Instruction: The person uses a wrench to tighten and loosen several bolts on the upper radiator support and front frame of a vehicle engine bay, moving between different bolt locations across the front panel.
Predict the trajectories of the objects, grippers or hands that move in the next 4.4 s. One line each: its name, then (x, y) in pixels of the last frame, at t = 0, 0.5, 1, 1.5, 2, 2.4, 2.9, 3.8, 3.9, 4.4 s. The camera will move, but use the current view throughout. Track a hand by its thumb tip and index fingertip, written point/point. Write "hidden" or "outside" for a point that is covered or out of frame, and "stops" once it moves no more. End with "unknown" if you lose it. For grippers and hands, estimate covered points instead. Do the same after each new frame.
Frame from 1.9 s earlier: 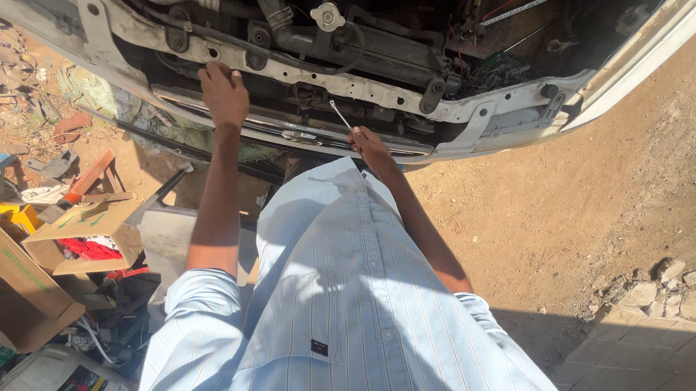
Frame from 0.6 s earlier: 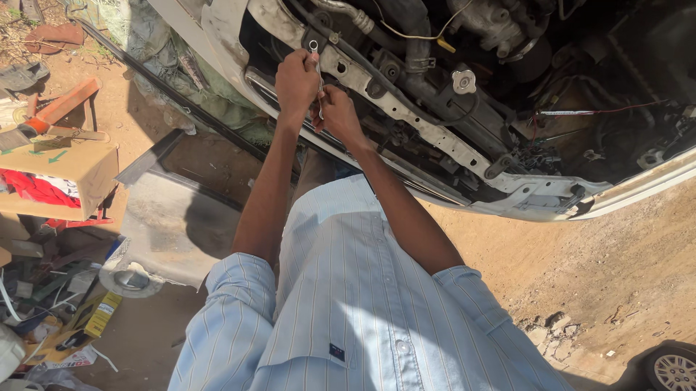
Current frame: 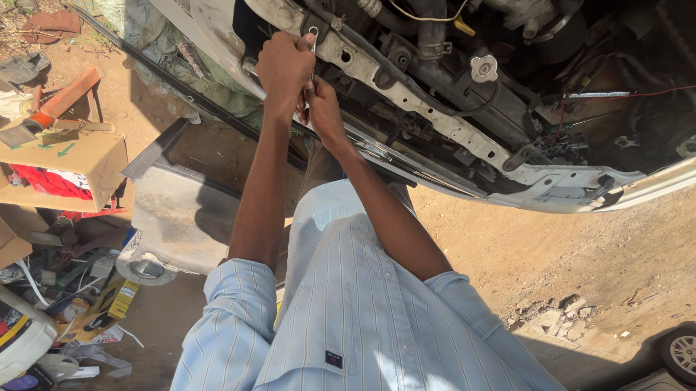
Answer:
silver combination wrench: (309, 65) (302, 56) (298, 47) (301, 62) (307, 58) (301, 56) (315, 66) (309, 72) (314, 69) (307, 59)
left hand: (308, 35)/(302, 63) (297, 24)/(309, 52) (292, 36)/(312, 64) (298, 45)/(306, 74) (305, 45)/(312, 75) (292, 38)/(305, 78) (317, 59)/(306, 83) (315, 63)/(297, 79) (317, 61)/(299, 81) (309, 47)/(315, 74)
right hand: (305, 75)/(295, 88) (310, 71)/(300, 81) (304, 65)/(295, 62) (305, 71)/(295, 64) (313, 69)/(301, 79) (303, 70)/(290, 78) (311, 86)/(301, 98) (302, 95)/(294, 95) (305, 91)/(297, 98) (303, 74)/(296, 94)

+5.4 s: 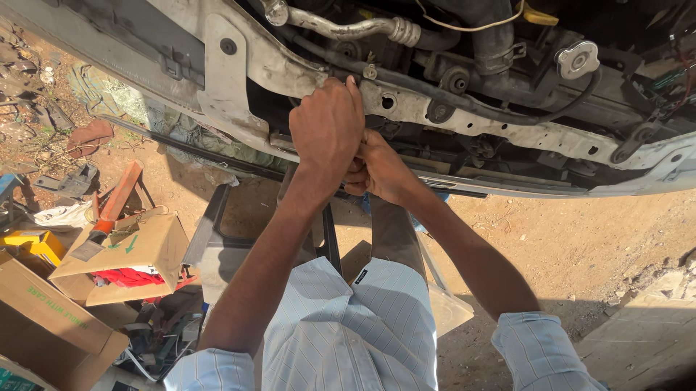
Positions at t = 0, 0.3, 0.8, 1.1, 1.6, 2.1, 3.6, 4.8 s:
silver combination wrench: hidden hidden (344, 124) (336, 114) (336, 118) (339, 112) (337, 106) (339, 125)
left hand: (351, 77)/(337, 101) (347, 78)/(335, 101) (348, 103)/(329, 108) (346, 89)/(325, 97) (340, 85)/(316, 92) (334, 74)/(319, 94) (328, 86)/(326, 87) (333, 89)/(313, 98)
right hand: (345, 139)/(355, 151) (345, 140)/(351, 158) (328, 132)/(315, 143) (339, 114)/(336, 140) (346, 107)/(351, 139) (341, 104)/(344, 138) (341, 114)/(344, 139) (348, 119)/(354, 145)

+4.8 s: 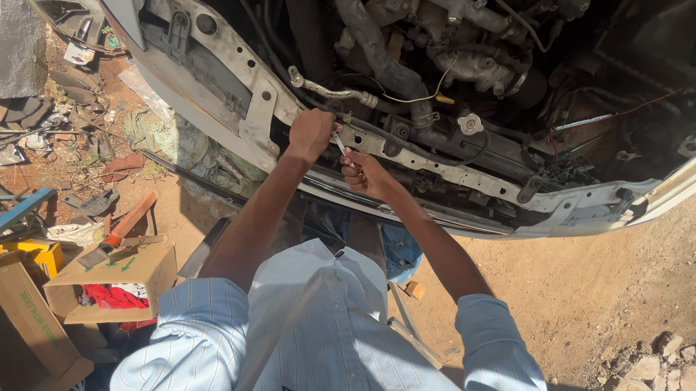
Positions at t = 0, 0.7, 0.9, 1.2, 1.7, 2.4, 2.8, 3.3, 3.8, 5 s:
silver combination wrench: (343, 150) (338, 151) (338, 154) (339, 152) (331, 152) (330, 168) (333, 157) (327, 161) (327, 156) (327, 151)
left hand: (341, 126)/(327, 132) (335, 132)/(327, 136) (332, 136)/(326, 138) (335, 135)/(327, 137) (331, 124)/(321, 130) (342, 201)/(344, 199) (310, 152)/(307, 148) (322, 125)/(326, 126) stops
right hand: (349, 147)/(351, 164) (335, 156)/(357, 164) (336, 151)/(358, 165) (341, 145)/(355, 168) (336, 146)/(343, 171) (324, 169)/(318, 174) (336, 154)/(328, 170) (332, 162)/(316, 170) (327, 158)/(319, 172) (326, 156)/(322, 171)

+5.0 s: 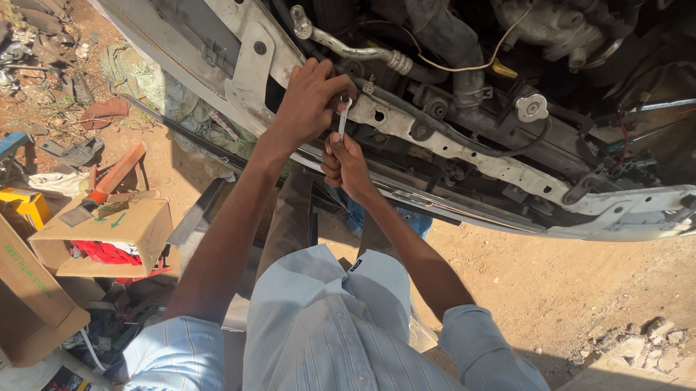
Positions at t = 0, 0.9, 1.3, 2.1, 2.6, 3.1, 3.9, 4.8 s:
silver combination wrench: (341, 128) (361, 132) (349, 139) (328, 151) hidden hidden (352, 143) (333, 146)
left hand: (340, 102)/(347, 99) (350, 81)/(343, 80) (387, 102)/(400, 72) (383, 90)/(392, 59) (390, 85)/(389, 58) (380, 82)/(380, 54) (327, 113)/(338, 107) (335, 122)/(335, 111)
right hand: (341, 134)/(334, 153) (366, 133)/(362, 159) (328, 144)/(330, 158) (333, 143)/(332, 160) (319, 149)/(326, 156) (325, 151)/(325, 161) (353, 146)/(348, 164) (333, 150)/(325, 172)

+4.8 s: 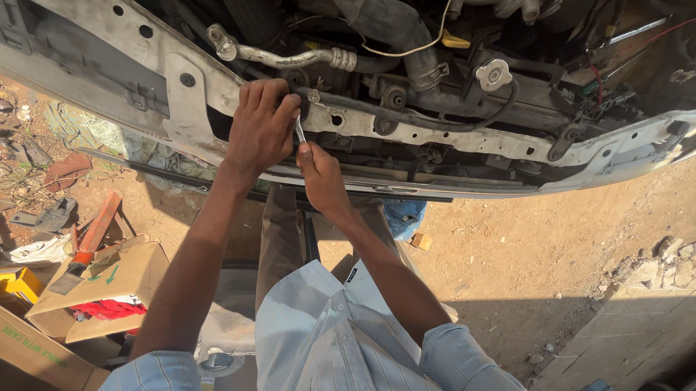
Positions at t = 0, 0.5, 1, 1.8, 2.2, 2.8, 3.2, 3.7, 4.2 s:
silver combination wrench: (302, 141) (308, 132) (297, 142) (288, 146) (294, 136) (315, 154) (308, 137) (289, 142) (291, 144)
right hand: (302, 146)/(300, 170) (315, 138)/(318, 164) (302, 145)/(293, 167) (287, 140)/(274, 158) (297, 138)/(296, 164) (321, 158)/(318, 181) (309, 138)/(311, 165) (285, 143)/(280, 162) (277, 142)/(275, 160)

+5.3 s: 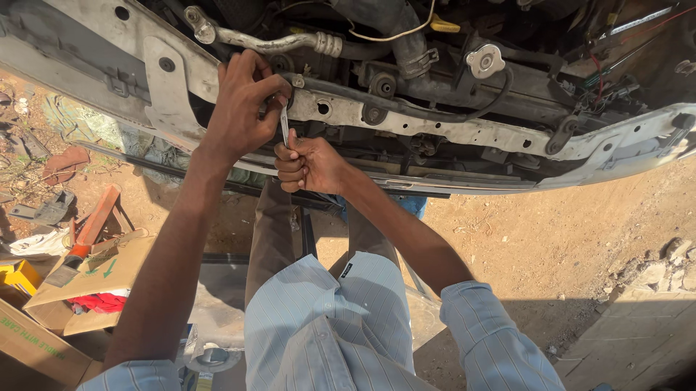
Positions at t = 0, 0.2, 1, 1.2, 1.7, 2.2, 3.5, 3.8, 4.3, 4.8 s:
silver combination wrench: (285, 130) (275, 132) (380, 142) (373, 144) (358, 135) (354, 136) (356, 135) (372, 138) (359, 146) (387, 146)
left hand: (278, 105)/(283, 101) (270, 111)/(274, 104) (384, 130)/(384, 112) (377, 128)/(382, 117) (365, 127)/(375, 117) (357, 138)/(380, 117) (366, 138)/(377, 115) (364, 156)/(355, 139) (371, 161)/(346, 149) (406, 164)/(397, 163)
right hand: (287, 128)/(302, 156) (279, 132)/(279, 164) (385, 145)/(374, 171) (377, 148)/(363, 171) (349, 147)/(335, 137) (334, 147)/(323, 144) (355, 144)/(338, 138) (376, 136)/(361, 158) (364, 137)/(355, 166) (394, 141)/(397, 171)

